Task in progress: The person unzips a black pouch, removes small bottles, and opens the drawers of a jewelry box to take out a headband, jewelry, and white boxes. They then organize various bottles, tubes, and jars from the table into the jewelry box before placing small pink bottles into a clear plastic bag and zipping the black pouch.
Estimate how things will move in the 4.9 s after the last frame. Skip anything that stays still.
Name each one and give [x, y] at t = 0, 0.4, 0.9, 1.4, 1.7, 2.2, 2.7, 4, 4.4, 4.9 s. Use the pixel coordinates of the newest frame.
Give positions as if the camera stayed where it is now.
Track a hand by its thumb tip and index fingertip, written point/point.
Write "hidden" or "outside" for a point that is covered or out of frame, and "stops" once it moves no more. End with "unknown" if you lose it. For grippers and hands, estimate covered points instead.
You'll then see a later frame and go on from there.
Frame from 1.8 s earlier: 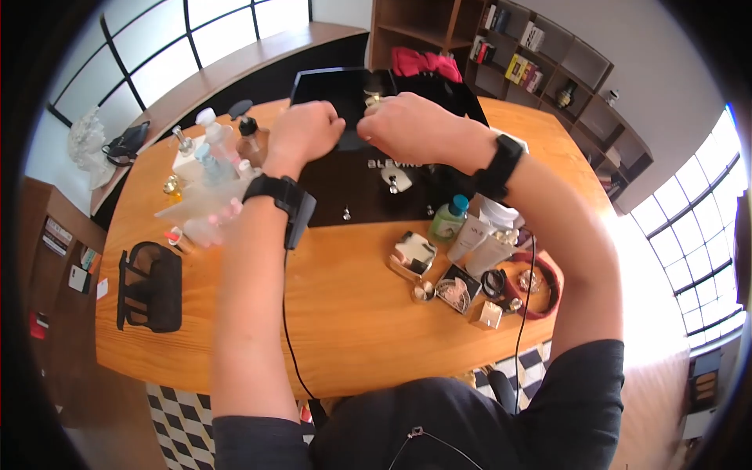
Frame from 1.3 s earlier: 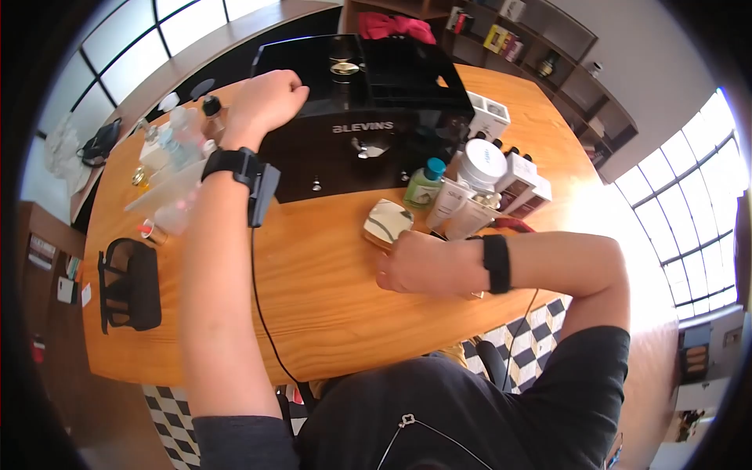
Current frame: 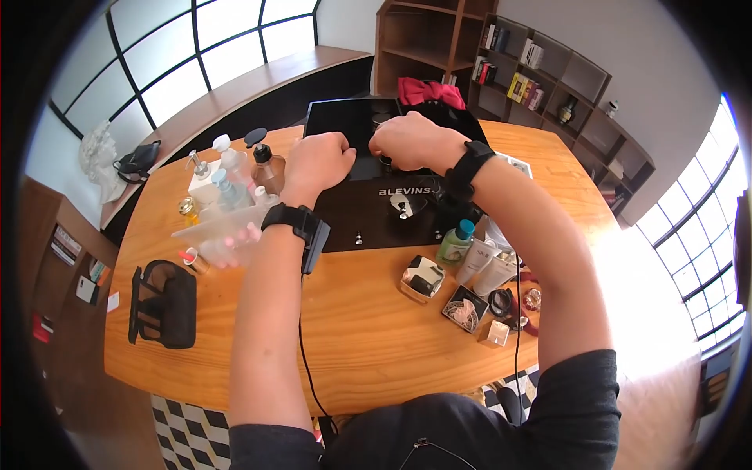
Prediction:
small square gold-lidded jar: [496, 334] [496, 334] [485, 327] [471, 318] [461, 312] [378, 161] hidden [394, 160] stops
square mirrored gold compact: [422, 278] [422, 278] [422, 278] [422, 278] [422, 278] [422, 278] [422, 278] [344, 136] [343, 143] [343, 130]
left hand: [351, 150]/[342, 150] [351, 149]/[342, 149] [351, 147]/[340, 148] [350, 148]/[341, 148] [350, 149]/[342, 151] [345, 148]/[341, 149] [347, 148]/[341, 148] [326, 114]/[314, 96] [322, 114]/[312, 97] [328, 114]/[320, 99]
right hand: [398, 158]/[381, 156] [393, 162]/[384, 160] [477, 328]/[479, 323] [493, 338]/[489, 332] [464, 301]/[454, 285] [393, 168]/[385, 164] [386, 169]/[391, 160] [359, 157]/[352, 132] [363, 153]/[361, 144] [353, 165]/[349, 151]

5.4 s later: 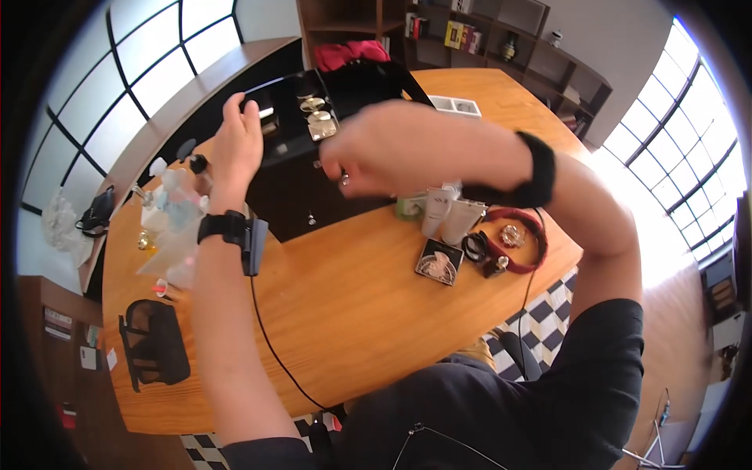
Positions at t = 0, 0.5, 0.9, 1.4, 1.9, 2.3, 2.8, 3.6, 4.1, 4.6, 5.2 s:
black patterned square compact: [438, 262] [389, 211] [314, 139] [274, 126] [271, 143] [273, 140] [276, 136] [276, 136] hidden hidden hidden
dark bottle with gold cap: [496, 266] [496, 266] [496, 266] hidden hidden hidden hidden [493, 268] [432, 115] hidden hidden
left hand: [251, 103]/[240, 97] [251, 103]/[241, 98] [248, 104]/[240, 99] [243, 109]/[233, 96] [241, 109]/[239, 98] [243, 110]/[241, 100] [249, 117]/[251, 110] [266, 127]/[265, 129] [264, 131]/[270, 132] [264, 137]/[273, 134] [276, 140]/[286, 147]
right hand: [352, 187]/[347, 173] [438, 281]/[408, 272] [333, 172]/[302, 108] [271, 142]/[286, 118] [287, 149]/[278, 130] [282, 162]/[279, 143] [303, 116]/[300, 93] [504, 279]/[498, 262] [454, 131]/[438, 92] [291, 114]/[286, 102] [289, 90]/[287, 85]

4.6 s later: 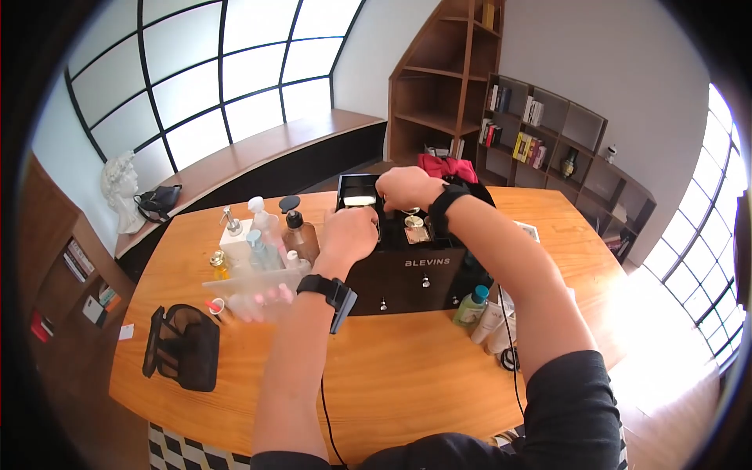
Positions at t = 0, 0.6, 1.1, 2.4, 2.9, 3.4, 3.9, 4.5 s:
cream-white tube: [501, 336] [501, 336] [501, 336] [540, 251] [476, 185] [481, 184] [505, 200] [505, 200]
white SK-II tube: [486, 322] [486, 322] [486, 322] [486, 322] [486, 322] [486, 322] [486, 322] [478, 192]
left hand: [368, 223]/[373, 222] [379, 230]/[382, 238] [376, 232]/[374, 238] [386, 225]/[379, 229] stops
right hand: [392, 209]/[388, 197] [392, 186]/[391, 181] [418, 185]/[417, 176] [554, 236]/[559, 229] [480, 171]/[482, 169] [483, 173]/[481, 167] [498, 296]/[507, 282] [504, 189]/[507, 178]

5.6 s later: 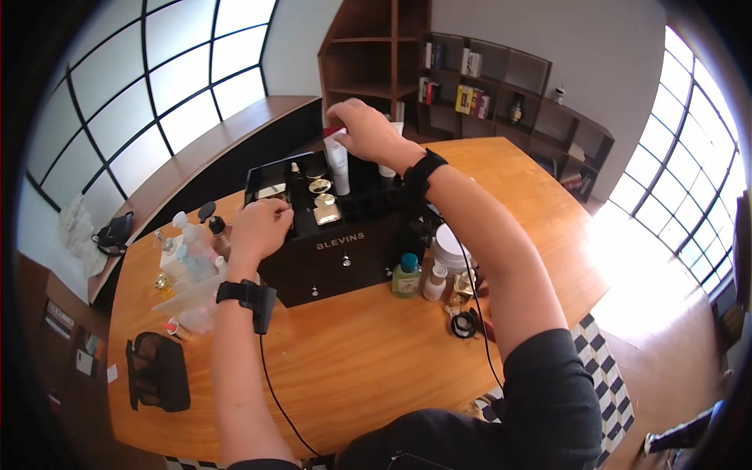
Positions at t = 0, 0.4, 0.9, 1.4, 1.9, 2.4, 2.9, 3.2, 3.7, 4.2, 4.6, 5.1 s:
green bottle with teal cap: [407, 276] [408, 280] [403, 244] [365, 163] stops
gold glass dropper bottle: [464, 287] [464, 287] [464, 287] [464, 287] [464, 287] [464, 287] [464, 287] [464, 287] [464, 287] [463, 287] [472, 280] [390, 166]
left hand: [288, 212]/[283, 210] [290, 210]/[285, 210] [288, 211]/[285, 210] [286, 211]/[283, 213] [286, 211]/[283, 214] [286, 211]/[283, 214] [284, 209]/[282, 213] [285, 209]/[280, 210] [298, 181]/[294, 165] [316, 186]/[303, 165] [320, 196]/[311, 173] [319, 197]/[309, 177]
right hand: [338, 133]/[335, 119] [406, 268]/[395, 250] [423, 231]/[406, 212] [372, 148]/[362, 138] [352, 134]/[340, 129] [334, 144]/[333, 134] [343, 135]/[336, 116] [408, 151]/[401, 135] [516, 262]/[521, 259] [479, 285]/[476, 272] [484, 276]/[473, 262] [397, 158]/[390, 146]

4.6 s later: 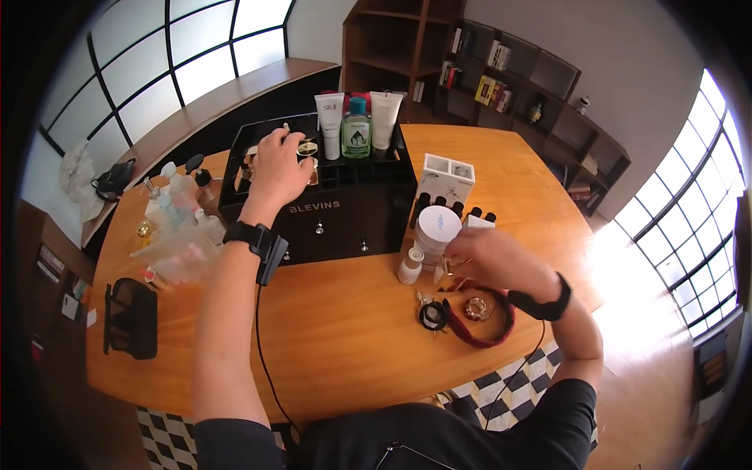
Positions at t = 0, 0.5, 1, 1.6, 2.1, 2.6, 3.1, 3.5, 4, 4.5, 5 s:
gold glass dropper bottle: [448, 270] [378, 137] [384, 147] [391, 137] stops
small white bottle with silver cap: [410, 266] [410, 266] [410, 266] [406, 269] [384, 210] [332, 147] stops
slim black and red box: hidden [452, 270] [452, 270] [452, 270] [452, 270] [452, 270] [452, 270] [452, 270] [452, 270] [454, 270] [450, 231]
left hand: [304, 160]/[299, 135] [303, 160]/[296, 139] [301, 158]/[295, 145] [302, 157]/[295, 147] stops
right hand: [460, 268]/[450, 251] [386, 129]/[380, 115] [389, 144]/[382, 138] [421, 266]/[410, 260] [405, 201]/[390, 184] [335, 145]/[326, 127] [333, 150]/[329, 130] [406, 283]/[402, 276] [472, 274]/[470, 265] [466, 279]/[472, 269] [472, 235]/[473, 222]

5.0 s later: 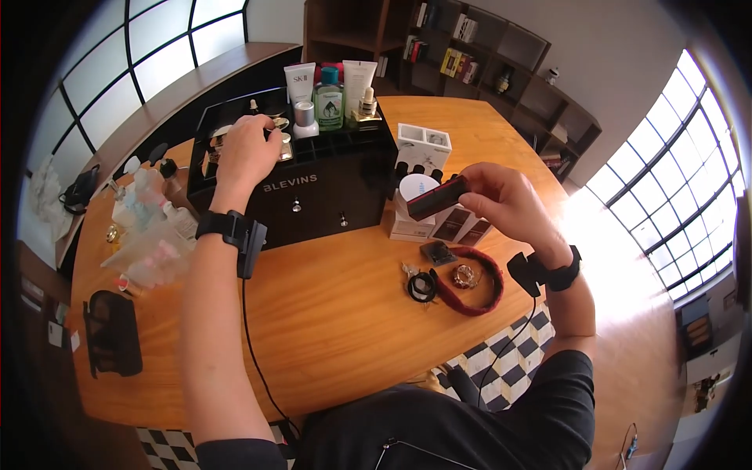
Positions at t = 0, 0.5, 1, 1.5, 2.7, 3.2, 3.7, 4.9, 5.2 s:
slim black and red box: [437, 197] [383, 122] [353, 121] [359, 130] hidden hidden hidden hidden [342, 128]
small dark glossy packet: [438, 253] [438, 253] [438, 253] [438, 253] [396, 119] [371, 119] [369, 119] [366, 130] [366, 130]
right hand: [462, 200]/[461, 186] [399, 109]/[401, 102] [359, 110]/[363, 104] [371, 127]/[366, 119] [424, 109]/[420, 100] [393, 106]/[378, 99] [390, 117]/[388, 98] [457, 170]/[452, 160] [544, 228]/[542, 223]

